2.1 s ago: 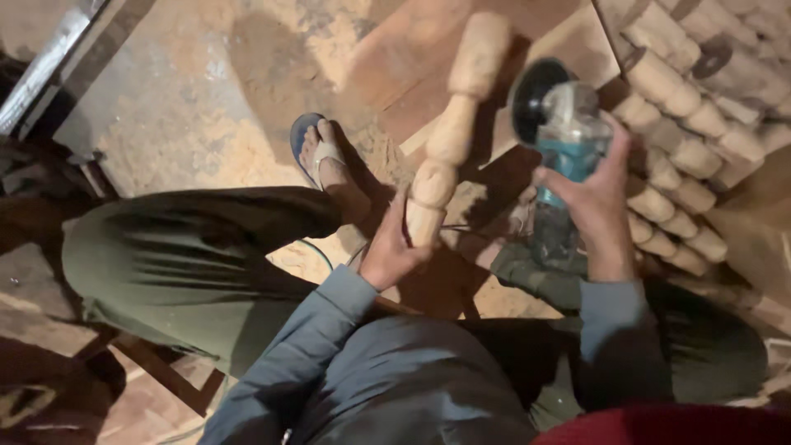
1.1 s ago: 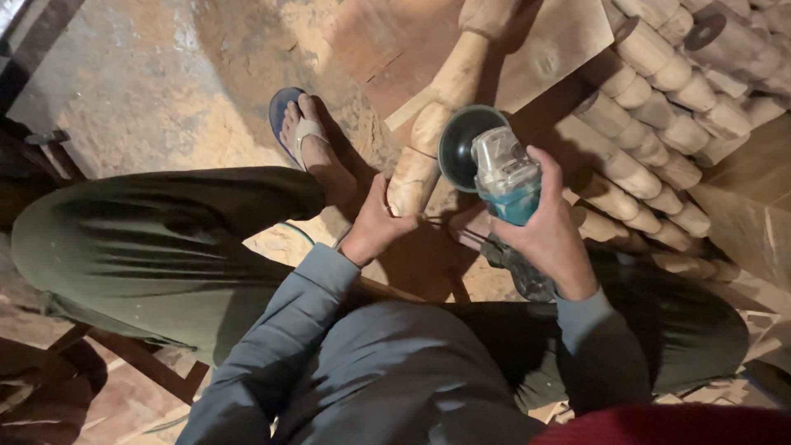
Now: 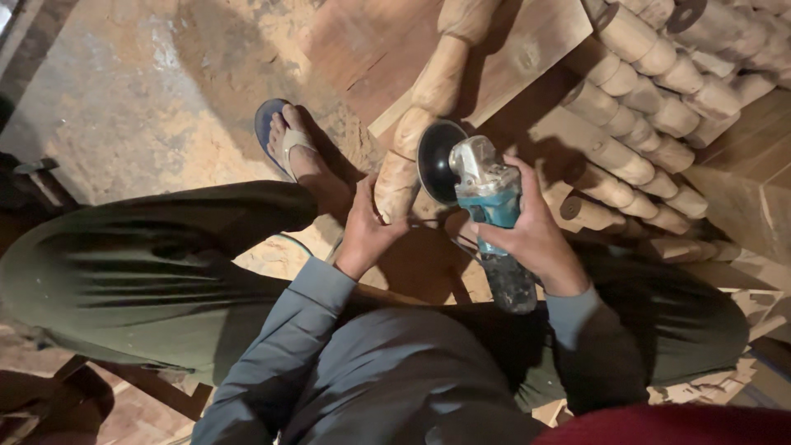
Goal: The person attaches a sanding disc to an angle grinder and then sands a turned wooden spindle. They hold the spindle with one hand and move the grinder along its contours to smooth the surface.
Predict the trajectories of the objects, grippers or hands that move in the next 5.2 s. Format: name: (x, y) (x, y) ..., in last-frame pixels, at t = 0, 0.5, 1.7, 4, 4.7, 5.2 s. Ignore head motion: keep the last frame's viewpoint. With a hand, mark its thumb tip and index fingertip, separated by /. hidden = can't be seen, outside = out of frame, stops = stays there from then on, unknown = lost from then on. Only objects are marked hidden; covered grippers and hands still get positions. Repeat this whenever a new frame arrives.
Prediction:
teal angle grinder with sanding disc: (489, 208) (503, 211) (559, 195) hidden outside (790, 298)
turned wooden spindle: (434, 93) (430, 91) (398, 67) hidden hidden hidden
turned wooden spindle: (628, 127) (628, 127) (628, 127) (628, 127) (628, 127) (645, 123)
left hand: (407, 218)/(381, 174) (410, 221)/(394, 181) (347, 174)/(398, 177) (309, 382)/(298, 388) (530, 159)/(553, 128) (617, 106)/(640, 81)
right hand: (474, 228)/(502, 156) (487, 232)/(515, 161) (538, 213)/(590, 142) unknown

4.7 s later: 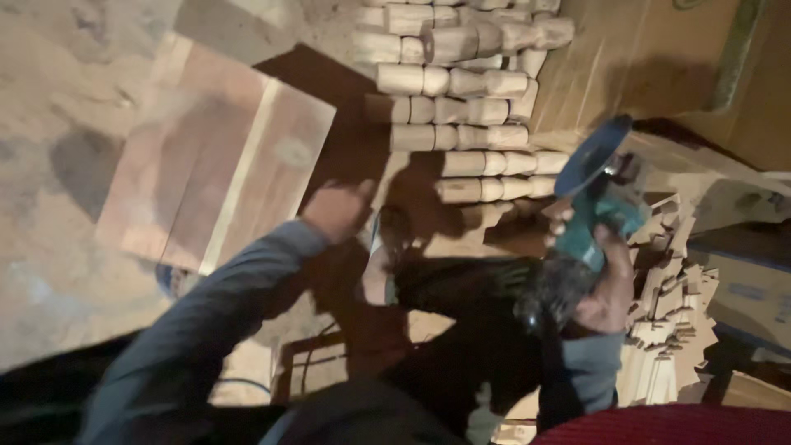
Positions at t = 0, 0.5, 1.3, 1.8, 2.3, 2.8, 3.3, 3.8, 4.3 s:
teal angle grinder with sanding disc: (593, 229) (606, 221) (554, 194) (344, 206) (293, 182) (330, 177) (295, 164) (332, 168) (299, 196)
turned wooden spindle: (457, 137) (462, 123) (276, 223) (268, 236) (271, 237) (266, 238) (270, 235) stops
left hand: (368, 210)/(372, 176) (428, 127)/(432, 101) (316, 333)/(288, 287) (306, 312)/(265, 291) (305, 313)/(273, 295) (303, 314)/(286, 286) (303, 317)/(271, 298) (306, 317)/(288, 294) (307, 322)/(272, 302)
right hand: (608, 229)/(578, 201) (609, 231)/(592, 207) (552, 200)/(537, 180) (335, 235)/(343, 152) (296, 209)/(285, 124) (322, 201)/(322, 127) (294, 186)/(282, 104) (321, 190)/(329, 119) (306, 224)/(286, 140)

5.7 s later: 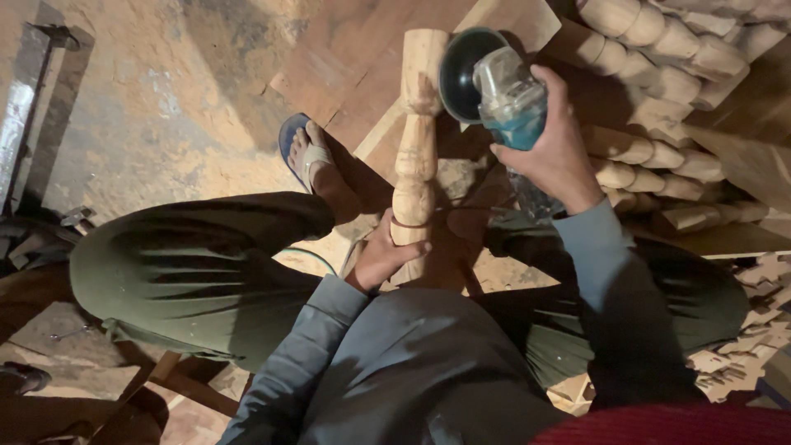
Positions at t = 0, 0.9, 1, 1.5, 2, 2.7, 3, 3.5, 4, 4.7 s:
teal angle grinder with sanding disc: (515, 124) (519, 107) (528, 113) (500, 132) (519, 142) (512, 128) (528, 135) (521, 146) (514, 150) (510, 139)
left hand: (430, 243)/(418, 207) (421, 229)/(422, 199) (422, 229)/(422, 199) (425, 231)/(394, 200) (429, 237)/(418, 206) (426, 234)/(402, 203) (432, 235)/(415, 203) (427, 239)/(394, 202) (430, 244)/(411, 210) (427, 242)/(401, 203)
right hand: (498, 150)/(538, 68) (497, 129)/(537, 42) (504, 135)/(547, 52) (488, 164)/(520, 70) (498, 166)/(535, 85) (495, 155)/(531, 65) (507, 155)/(547, 77) (501, 172)/(543, 84) (495, 174)/(533, 90) (493, 166)/(531, 76)

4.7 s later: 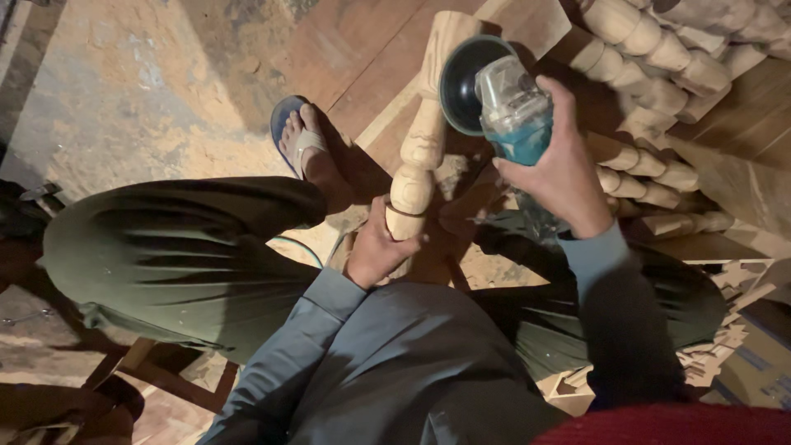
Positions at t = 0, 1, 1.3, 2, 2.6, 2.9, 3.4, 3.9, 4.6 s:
teal angle grinder with sanding disc: (518, 138) (541, 150) (534, 132) (533, 142) (527, 142) (517, 127) (526, 137) (538, 141) (512, 125)
left hand: (425, 237)/(400, 196) (422, 253)/(399, 192) (431, 255)/(396, 184) (425, 253)/(394, 185) (426, 252)/(397, 184) (429, 253)/(397, 184) (424, 249)/(402, 188) (430, 254)/(405, 189) (444, 262)/(411, 188)
right hand: (498, 164)/(544, 77) (513, 170)/(580, 86) (503, 152)/(572, 64) (504, 159)/(565, 82) (498, 164)/(564, 90) (488, 147)/(557, 68) (495, 153)/(562, 81) (502, 157)/(580, 86) (488, 142)/(552, 75)

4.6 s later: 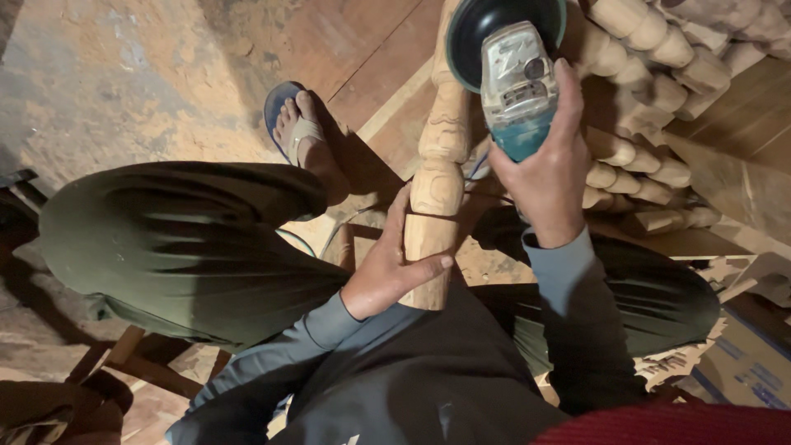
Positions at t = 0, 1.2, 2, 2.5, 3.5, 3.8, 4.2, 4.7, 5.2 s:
teal angle grinder with sanding disc: (522, 121) (533, 119) (519, 117) (539, 138) (545, 157) (517, 197) (490, 187) (505, 189) (515, 202)
turned wooden spindle: (445, 136) (444, 129) (441, 128) (432, 119) (426, 120) (425, 120) (427, 119) stops
left hand: (448, 261)/(413, 183) (444, 250)/(421, 180) (445, 251)/(419, 179) (416, 239)/(419, 178) (422, 241)/(411, 193) (417, 233)/(398, 191) (413, 230)/(393, 190) (425, 233)/(412, 191) (419, 234)/(396, 198)
right hand: (495, 138)/(568, 71) (499, 134)/(579, 69) (492, 129)/(564, 65) (500, 152)/(586, 94) (521, 172)/(569, 106) (496, 215)/(537, 137) (470, 210)/(506, 127) (483, 209)/(524, 135) (496, 224)/(539, 153)

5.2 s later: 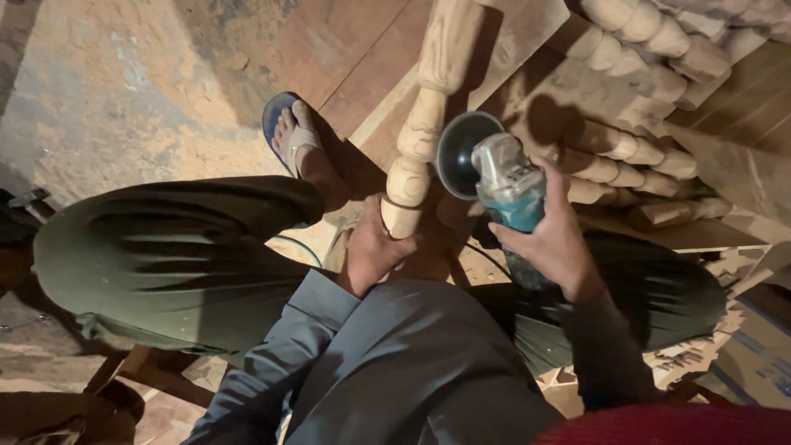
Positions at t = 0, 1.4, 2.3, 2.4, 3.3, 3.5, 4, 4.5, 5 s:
teal angle grinder with sanding disc: (512, 204) (509, 194) (520, 204) (524, 206) (518, 212) (523, 211) (507, 192) (513, 204) (529, 196)
left hand: (419, 240)/(395, 204) (421, 238)/(390, 197) (429, 242)/(405, 201) (427, 242)/(399, 198) (428, 245)/(409, 202) (428, 246)/(411, 204) (425, 243)/(402, 198) (421, 246)/(418, 203) (431, 249)/(398, 188)
right hand: (493, 227)/(534, 154) (492, 218)/(530, 141) (501, 223)/(537, 160) (502, 230)/(542, 157) (498, 232)/(533, 159) (504, 233)/(537, 161) (494, 222)/(525, 134) (498, 225)/(524, 160) (508, 221)/(554, 138)

